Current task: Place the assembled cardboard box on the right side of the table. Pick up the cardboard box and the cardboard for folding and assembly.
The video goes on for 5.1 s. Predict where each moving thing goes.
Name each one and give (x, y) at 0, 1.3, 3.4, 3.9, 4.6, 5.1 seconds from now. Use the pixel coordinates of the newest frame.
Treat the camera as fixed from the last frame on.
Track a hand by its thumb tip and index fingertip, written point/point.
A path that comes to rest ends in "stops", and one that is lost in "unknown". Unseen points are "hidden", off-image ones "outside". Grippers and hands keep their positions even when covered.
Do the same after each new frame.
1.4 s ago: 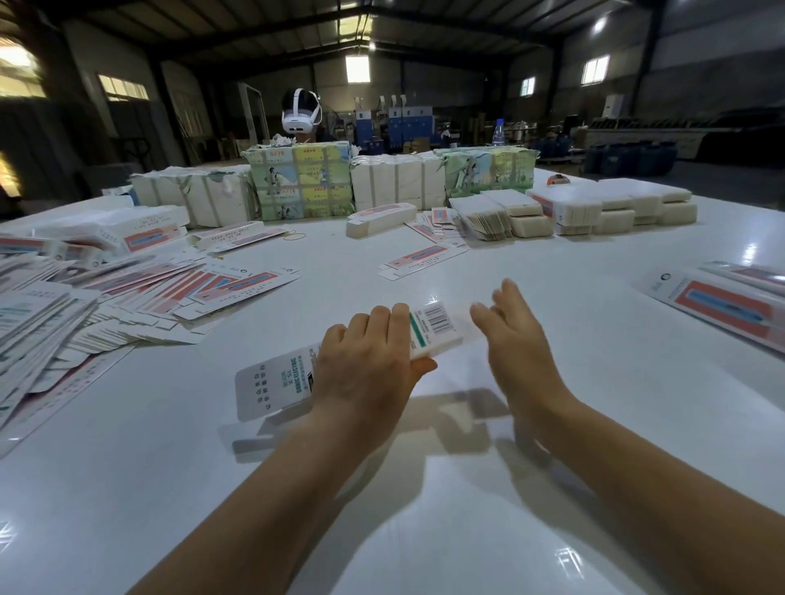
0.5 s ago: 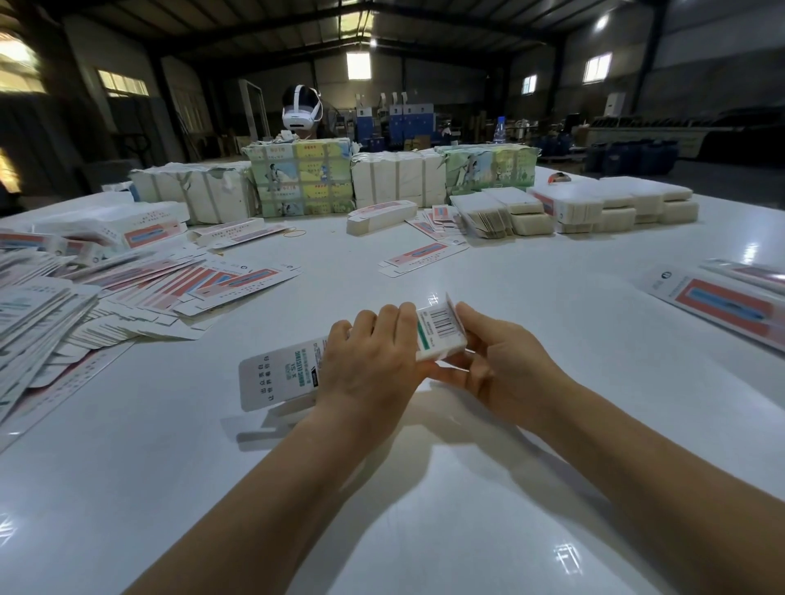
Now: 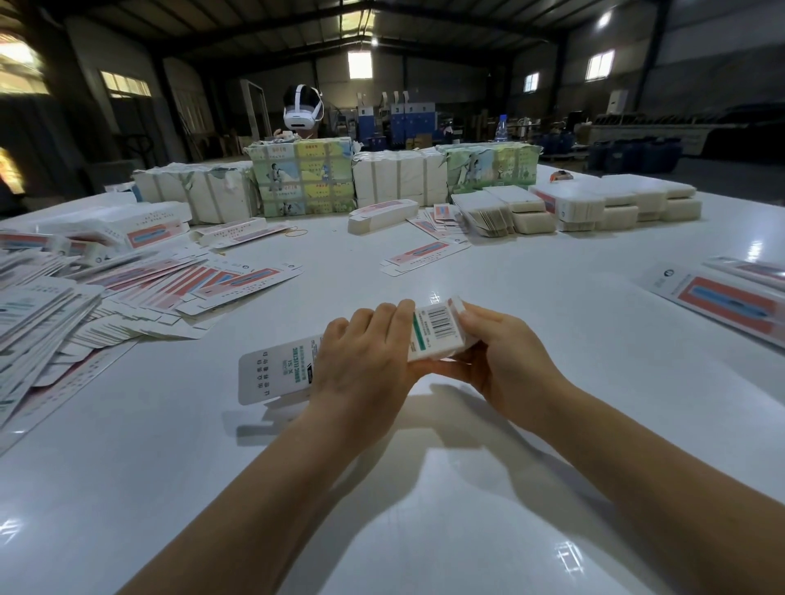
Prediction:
white printed cardboard box: (356, 353) (356, 359) (413, 308) (553, 294) outside outside
left hand: (432, 357)/(396, 308) (433, 356)/(395, 303) (426, 396)/(415, 401) unknown
right hand: (456, 314)/(426, 317) (450, 317)/(431, 317) (441, 328)/(443, 289) unknown

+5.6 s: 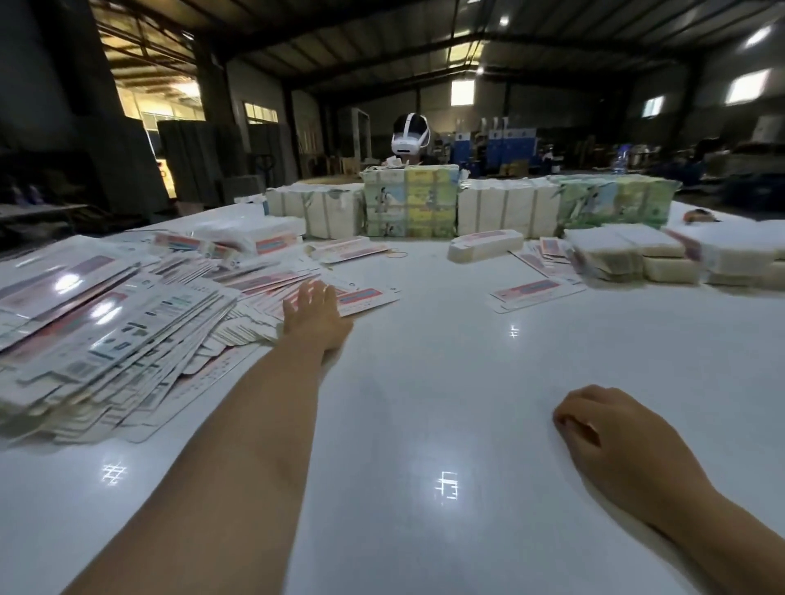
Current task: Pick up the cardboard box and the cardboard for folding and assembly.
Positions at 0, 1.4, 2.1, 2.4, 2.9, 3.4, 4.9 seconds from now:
white printed cardboard box: (347, 302) (523, 387) (530, 372) (528, 379) (528, 406) (500, 418) (477, 420)
left hand: (347, 319)/(328, 288) (574, 428)/(535, 339) (592, 421)/(552, 329) (590, 442)/(546, 340) (592, 464)/(565, 374) (549, 438)/(521, 398) (596, 423)/(536, 352)
right hand: (567, 417)/(556, 426) (585, 372)/(570, 372) (616, 354)/(569, 351) (604, 394)/(564, 363) (581, 403)/(561, 397) (582, 396)/(578, 387) (615, 395)/(586, 345)

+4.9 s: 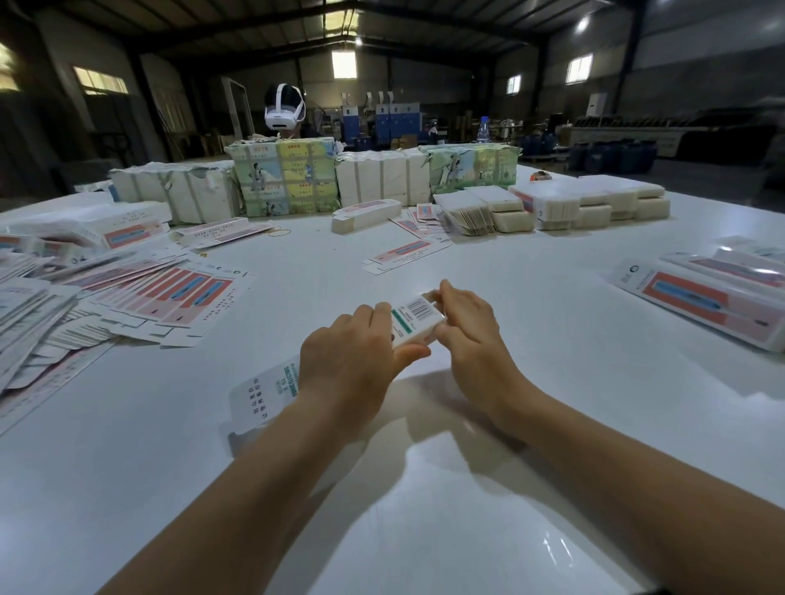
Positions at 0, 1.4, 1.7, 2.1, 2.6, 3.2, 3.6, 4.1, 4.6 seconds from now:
white printed cardboard box: (337, 366) (347, 365) (326, 377) (308, 381) (310, 377) (326, 360) (320, 366) (338, 361) (340, 362)
left hand: (425, 343)/(387, 298) (437, 345)/(396, 302) (436, 338)/(415, 282) (413, 312)/(397, 298) (433, 349)/(397, 323) (442, 340)/(390, 289) (416, 351)/(390, 309) (429, 362)/(393, 303) (436, 362)/(399, 303)
right hand: (441, 319)/(425, 285) (443, 330)/(424, 316) (417, 322)/(406, 296) (447, 287)/(395, 298) (409, 334)/(393, 320) (421, 301)/(401, 325) (419, 323)/(408, 350) (438, 318)/(408, 326) (441, 315)/(419, 333)

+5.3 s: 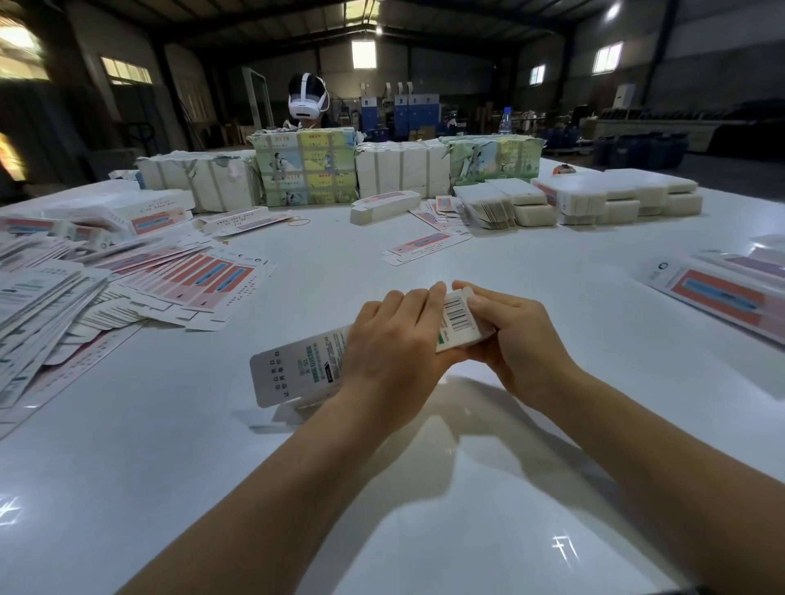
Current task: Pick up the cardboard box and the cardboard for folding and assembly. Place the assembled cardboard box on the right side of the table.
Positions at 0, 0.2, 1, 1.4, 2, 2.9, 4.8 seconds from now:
white printed cardboard box: (365, 347) (363, 346) (366, 351) (364, 349) (368, 351) (374, 339) outside
left hand: (459, 343)/(426, 283) (455, 343)/(421, 282) (467, 340)/(430, 277) (462, 336)/(425, 279) (458, 328)/(430, 282) (451, 347)/(416, 263) unknown
right hand: (468, 297)/(451, 285) (466, 298)/(449, 284) (468, 288)/(448, 307) (466, 304)/(440, 301) (457, 315)/(451, 320) (461, 307)/(466, 292) unknown

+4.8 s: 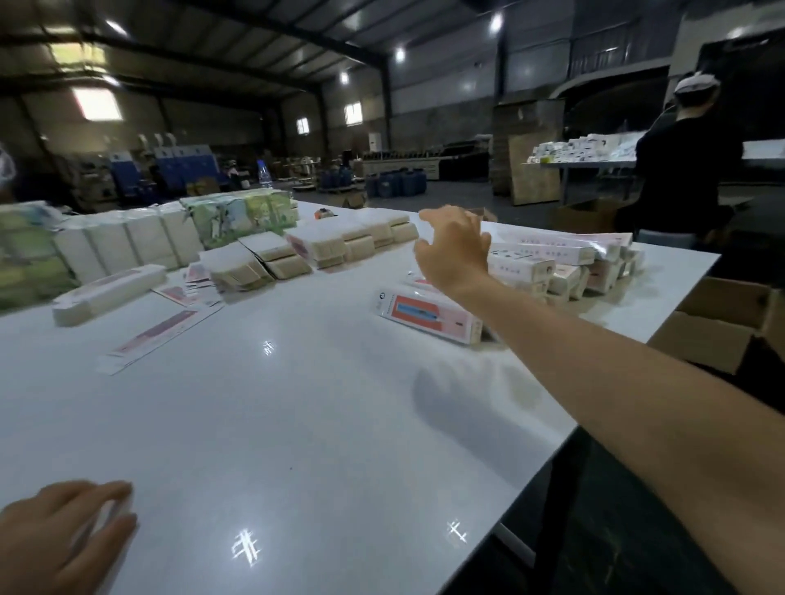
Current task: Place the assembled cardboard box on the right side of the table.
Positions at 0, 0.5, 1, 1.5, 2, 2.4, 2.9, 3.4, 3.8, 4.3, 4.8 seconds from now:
white printed cardboard box: outside outside outside outside outside outside (21, 475) outside outside outside outside

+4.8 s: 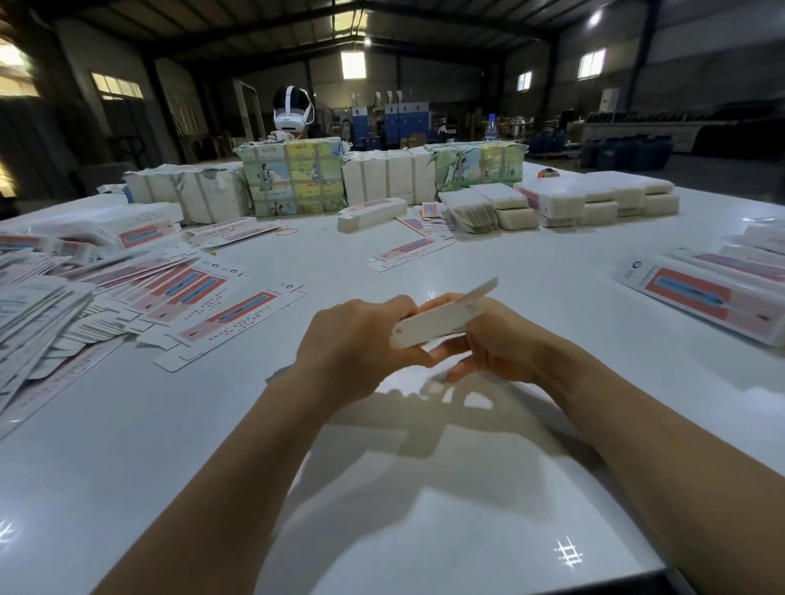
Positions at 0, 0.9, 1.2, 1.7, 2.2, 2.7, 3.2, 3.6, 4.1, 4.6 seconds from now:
white printed cardboard box: (386, 337) (349, 317) (364, 324) (345, 340) (343, 351) (342, 346) (337, 360) (336, 352) stops
left hand: (431, 348)/(415, 315) (385, 311)/(359, 267) (394, 315)/(373, 276) (410, 329)/(378, 280) (422, 336)/(384, 289) (410, 330)/(376, 284) (425, 340)/(384, 291) (413, 336)/(379, 281) (407, 351)/(371, 298) (411, 357)/(372, 305)
right hand: (433, 316)/(412, 317) (442, 271)/(448, 278) (440, 291)/(464, 250) (436, 289)/(443, 258) (430, 308)/(432, 266) (427, 300)/(424, 293) (426, 311)/(423, 329) (424, 305)/(411, 313) (436, 316)/(421, 307) (443, 307)/(418, 318)

